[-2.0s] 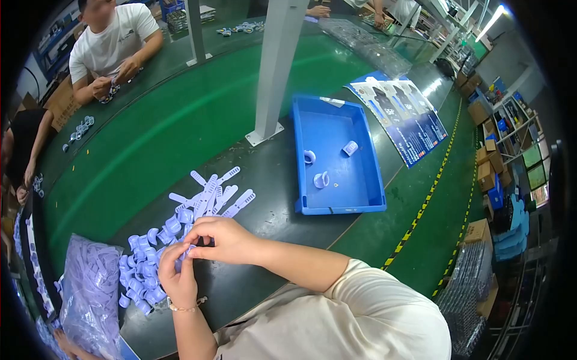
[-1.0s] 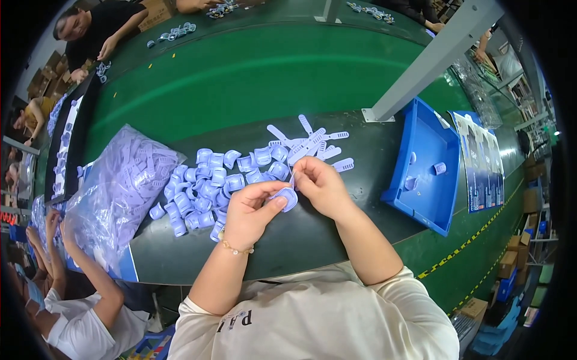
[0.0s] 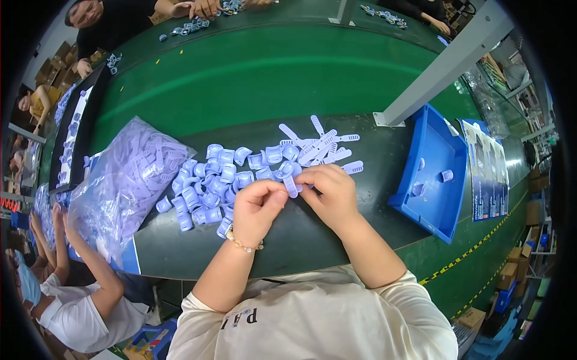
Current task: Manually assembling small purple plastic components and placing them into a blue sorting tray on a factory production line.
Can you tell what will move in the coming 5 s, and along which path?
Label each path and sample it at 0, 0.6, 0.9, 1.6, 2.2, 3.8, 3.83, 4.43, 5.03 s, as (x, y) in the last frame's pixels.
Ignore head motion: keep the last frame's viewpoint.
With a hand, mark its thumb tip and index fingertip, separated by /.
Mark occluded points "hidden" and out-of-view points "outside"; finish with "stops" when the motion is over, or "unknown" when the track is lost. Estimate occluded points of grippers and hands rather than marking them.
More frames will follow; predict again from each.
purple curved plastic cap: (295, 187) (288, 174) (291, 179) (295, 189) (297, 188) (290, 171) stops
right hand: (301, 185)/(302, 181) (304, 188)/(300, 184) (298, 189)/(301, 183) (296, 185)/(301, 180) (298, 182)/(302, 177) (299, 183)/(301, 181) (299, 182)/(301, 181) (298, 183)/(302, 182) (301, 181)/(315, 164)

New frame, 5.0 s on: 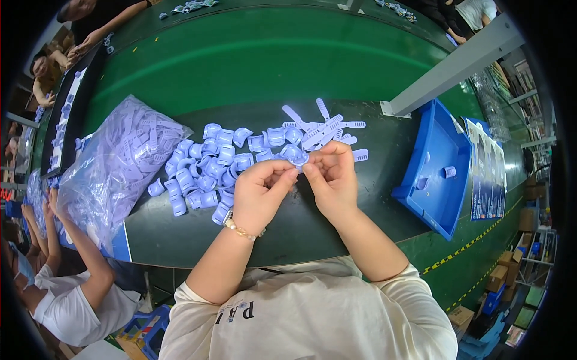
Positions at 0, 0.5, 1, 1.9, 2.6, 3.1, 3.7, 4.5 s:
purple curved plastic cap: (294, 155) (291, 160) (315, 137) (451, 191) stops
purple slotted plastic strap: (299, 167) (292, 164) (310, 147) (445, 188) stops
purple curved plastic cap: (291, 153) (291, 153) (291, 153) (291, 157) (271, 159) (263, 154) (272, 154) (281, 163)
purple slotted plastic strap: hidden hidden hidden hidden (324, 155) (314, 165) (313, 144) (290, 181)
left hand: (292, 174)/(291, 170) (280, 164)/(285, 165) (267, 160)/(276, 156) (279, 171)/(283, 162) (257, 161)/(269, 135) (264, 159)/(270, 144) (280, 165)/(274, 138) (266, 154)/(283, 143)
right hand: (304, 167)/(321, 149) (304, 166)/(312, 145) (326, 146)/(324, 145) (327, 150)/(333, 143) (324, 147)/(319, 142) (318, 152)/(308, 148) (315, 151)/(302, 165) (290, 175)/(276, 195)

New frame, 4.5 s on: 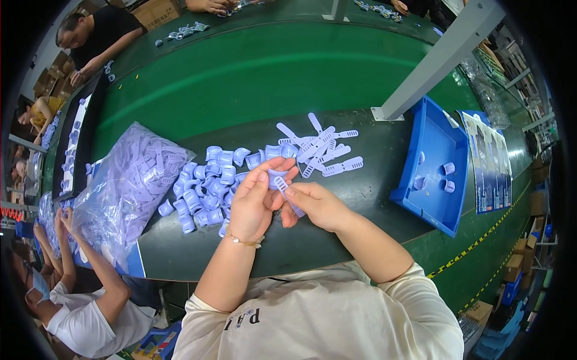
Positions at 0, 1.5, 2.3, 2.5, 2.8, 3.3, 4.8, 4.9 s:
purple curved plastic cap: (277, 178) (284, 178) (286, 177) (288, 180) (293, 179) (300, 188) (285, 180) (286, 181)
purple slotted plastic strap: (288, 194) (292, 192) (294, 186) (294, 190) (301, 187) (303, 176) (287, 195) (288, 195)
left hand: (262, 171)/(278, 159) (272, 178)/(285, 165) (279, 189)/(280, 173) (279, 191)/(280, 182) (283, 190)/(285, 181) (285, 195)/(291, 191) (285, 190)/(283, 167) (286, 190)/(283, 167)
right hand: (287, 189)/(276, 208) (291, 184)/(281, 202) (292, 177)/(285, 196) (296, 173)/(287, 170) (305, 180)/(297, 161) (298, 206)/(302, 169) (291, 189)/(297, 186) (291, 188)/(298, 185)

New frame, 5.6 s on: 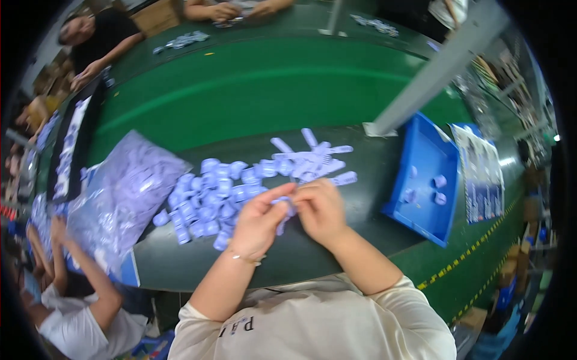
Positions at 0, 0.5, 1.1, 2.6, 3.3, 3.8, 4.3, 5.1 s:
purple curved plastic cap: (288, 206) (289, 188) (294, 194) (280, 198) (282, 195) (284, 198) (278, 204) (282, 209)
purple slotted plastic strap: (282, 222) (292, 182) (300, 185) (279, 201) (277, 198) (275, 203) (272, 207) (275, 207)
left hand: (287, 205)/(291, 187) (284, 198)/(284, 174) (286, 206)/(291, 181) (283, 207)/(286, 177) (275, 200)/(271, 180) (278, 204)/(288, 184) (273, 208)/(261, 172) (278, 211)/(276, 201)
right hand: (296, 201)/(297, 199) (296, 202)/(297, 178) (298, 195)/(300, 174) (289, 205)/(293, 198) (290, 203)/(288, 197) (292, 203)/(293, 195) (281, 210)/(279, 197) (288, 198)/(281, 202)

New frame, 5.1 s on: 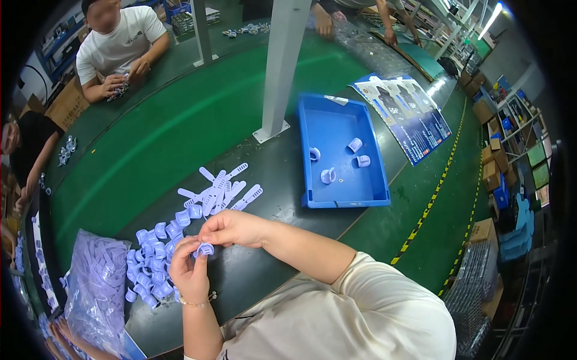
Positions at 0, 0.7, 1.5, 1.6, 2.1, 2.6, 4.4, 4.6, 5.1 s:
purple curved plastic cap: (205, 249) (210, 240) (197, 230) (197, 228) (198, 227) (200, 228) (207, 232) (209, 232) (202, 228)
purple slotted plastic strap: (198, 251) (203, 228) (205, 235) (203, 233) (205, 236) (208, 236) (205, 229) stops
left hand: (204, 252)/(196, 245) (209, 245)/(200, 236) (207, 243)/(209, 242) (205, 239)/(206, 238) (198, 238)/(198, 233) (201, 238)/(205, 234) (207, 240)/(207, 237) (205, 239)/(209, 237) (203, 237)/(205, 234)
right hand: (203, 239)/(201, 245) (208, 216)/(199, 222) (213, 232)/(208, 228) (213, 233)/(208, 229) (211, 237)/(209, 233) (211, 239)/(209, 232) (207, 229)/(210, 226) (209, 227)/(212, 225) (209, 232)/(208, 224)

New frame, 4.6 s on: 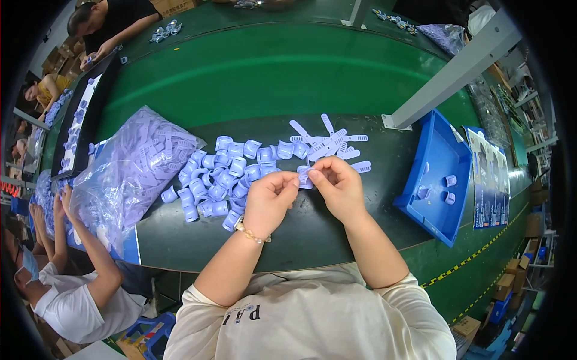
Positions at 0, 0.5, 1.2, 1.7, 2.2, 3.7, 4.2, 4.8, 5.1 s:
purple curved plastic cap: (305, 177) (301, 169) (302, 171) (310, 182) (307, 175) (297, 168) (406, 141) (449, 212) (449, 212)
purple slotted plastic strap: (304, 175) (303, 171) (304, 174) (307, 177) (307, 177) (298, 174) (401, 144) (443, 212) (443, 212)
left hand: (297, 181)/(301, 182) (296, 179)/(298, 176) (297, 183)/(298, 180) (301, 185)/(304, 185) (303, 186)/(305, 181) (288, 172)/(296, 179) (268, 167)/(276, 158) (289, 172)/(290, 144) (281, 176)/(286, 151)
right hand: (309, 172)/(312, 173) (306, 178)/(310, 169) (308, 178)/(310, 173) (316, 167)/(315, 168) (312, 173)/(313, 169) (313, 166)/(307, 165) (380, 149)/(369, 146) (338, 161)/(333, 147) (330, 166)/(327, 153)

